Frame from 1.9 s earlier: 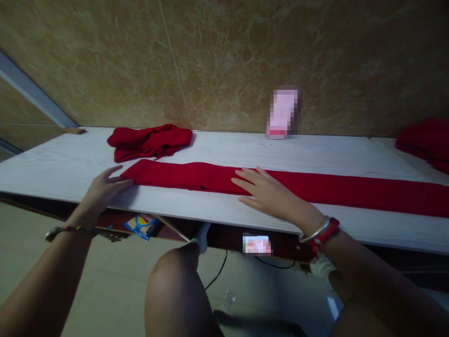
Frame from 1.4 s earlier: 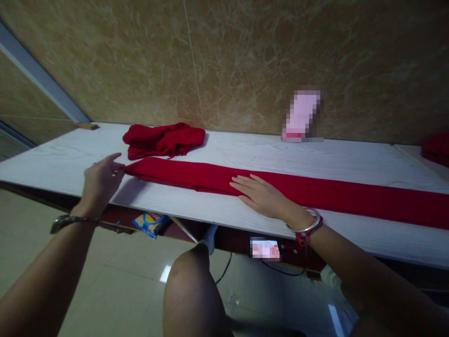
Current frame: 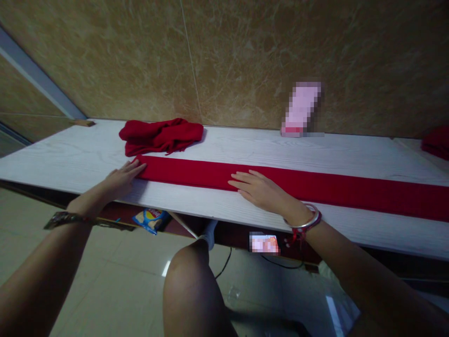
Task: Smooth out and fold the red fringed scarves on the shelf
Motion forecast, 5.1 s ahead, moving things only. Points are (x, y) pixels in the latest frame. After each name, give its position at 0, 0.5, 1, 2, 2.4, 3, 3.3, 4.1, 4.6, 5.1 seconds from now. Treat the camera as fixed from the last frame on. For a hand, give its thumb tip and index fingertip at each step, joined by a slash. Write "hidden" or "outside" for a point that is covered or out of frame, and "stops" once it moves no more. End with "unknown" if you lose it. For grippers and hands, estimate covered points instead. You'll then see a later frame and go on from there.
long red fringed scarf: (298, 184) (302, 184) (282, 184) (275, 182) (275, 182) (265, 181) (269, 182) (283, 183) (291, 184) (295, 184)
right hand: (239, 190)/(226, 184) (243, 183)/(235, 173) (285, 192)/(274, 178) (382, 195)/(367, 182) (412, 189)/(401, 179) outside/(443, 188) (403, 183)/(391, 170) (308, 188)/(299, 176) (234, 187)/(227, 172) (236, 186)/(228, 175)

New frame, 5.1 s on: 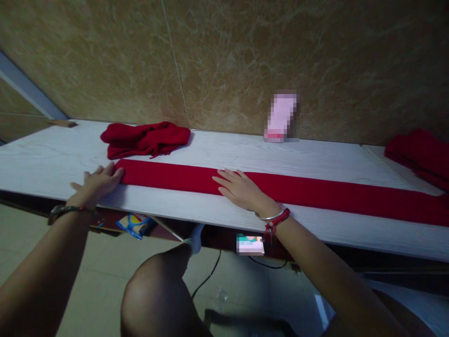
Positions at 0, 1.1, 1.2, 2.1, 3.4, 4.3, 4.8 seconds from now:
long red fringed scarf: (274, 187) (257, 185) (256, 184) (256, 185) (252, 182) (241, 183) (241, 181)
left hand: (119, 164)/(116, 157) (200, 173)/(190, 167) (215, 178)/(209, 168) (243, 196)/(244, 181) unknown
right hand: (217, 189)/(211, 178) (330, 190)/(323, 180) (328, 190)/(322, 180) (325, 206)/(314, 190) (370, 204)/(351, 191) (261, 166)/(252, 163) (281, 177)/(271, 166)

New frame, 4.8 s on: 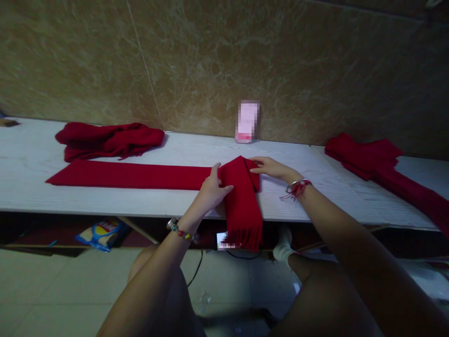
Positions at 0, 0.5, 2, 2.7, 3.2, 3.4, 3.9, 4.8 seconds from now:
long red fringed scarf: (214, 177) (220, 178) (251, 141) (236, 155) (215, 169) (219, 172) (225, 174) (225, 175)
left hand: (230, 186)/(220, 164) (227, 178)/(217, 154) unknown
right hand: (248, 171)/(240, 163) (253, 163)/(249, 147) (292, 139)/(291, 136) (248, 150)/(245, 144) (276, 168)/(272, 164) (288, 172)/(282, 167) (293, 168)/(288, 159) (328, 173)/(323, 169)

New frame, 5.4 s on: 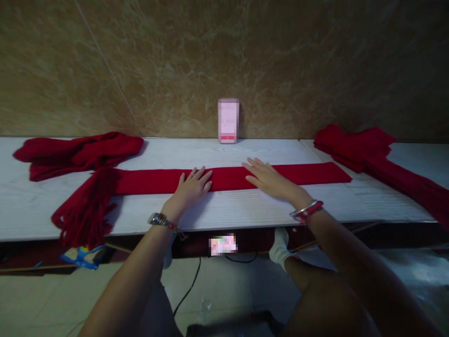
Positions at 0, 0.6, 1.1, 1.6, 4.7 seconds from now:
left hand: (208, 182)/(210, 172) (207, 182)/(207, 173) (207, 182)/(208, 173) (170, 183)/(172, 173) (63, 182)/(67, 175)
right hand: (245, 178)/(239, 166) (312, 171)/(311, 166) (258, 174)/(256, 165) (207, 185)/(202, 174) (208, 182)/(202, 174)

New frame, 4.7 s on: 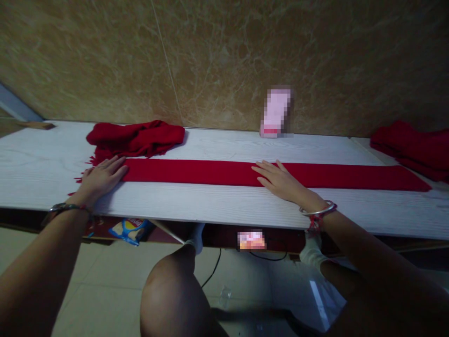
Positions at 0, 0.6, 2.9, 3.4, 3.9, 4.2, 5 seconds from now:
long red fringed scarf: (253, 174) (254, 174) (247, 173) (245, 172) (245, 173) stops
left hand: (123, 165)/(123, 159) (125, 164)/(121, 158) (117, 157)/(118, 155) (135, 170)/(142, 164) (197, 161)/(192, 155) (262, 173)/(259, 163) (260, 173)/(256, 164)
right hand: (257, 177)/(249, 168) (146, 174)/(148, 161) (200, 173)/(202, 160) (206, 174)/(206, 162) (290, 174)/(285, 162) (285, 178)/(277, 166) (385, 168)/(383, 163)

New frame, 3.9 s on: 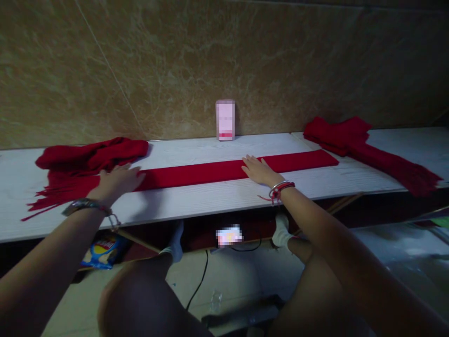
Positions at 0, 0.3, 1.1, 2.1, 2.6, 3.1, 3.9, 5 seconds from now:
left hand: (159, 169)/(155, 165) (218, 171)/(217, 163) (216, 172)/(215, 165) (195, 173)/(194, 166) (98, 180)/(101, 176) (79, 181)/(82, 180) (183, 179)/(187, 170) (252, 180)/(256, 170)
right hand: (240, 168)/(239, 160) (237, 172)/(232, 163) (311, 153)/(311, 150) (225, 173)/(220, 164) (225, 174)/(220, 165) (210, 173)/(208, 162) (235, 175)/(227, 166) (298, 157)/(298, 155)

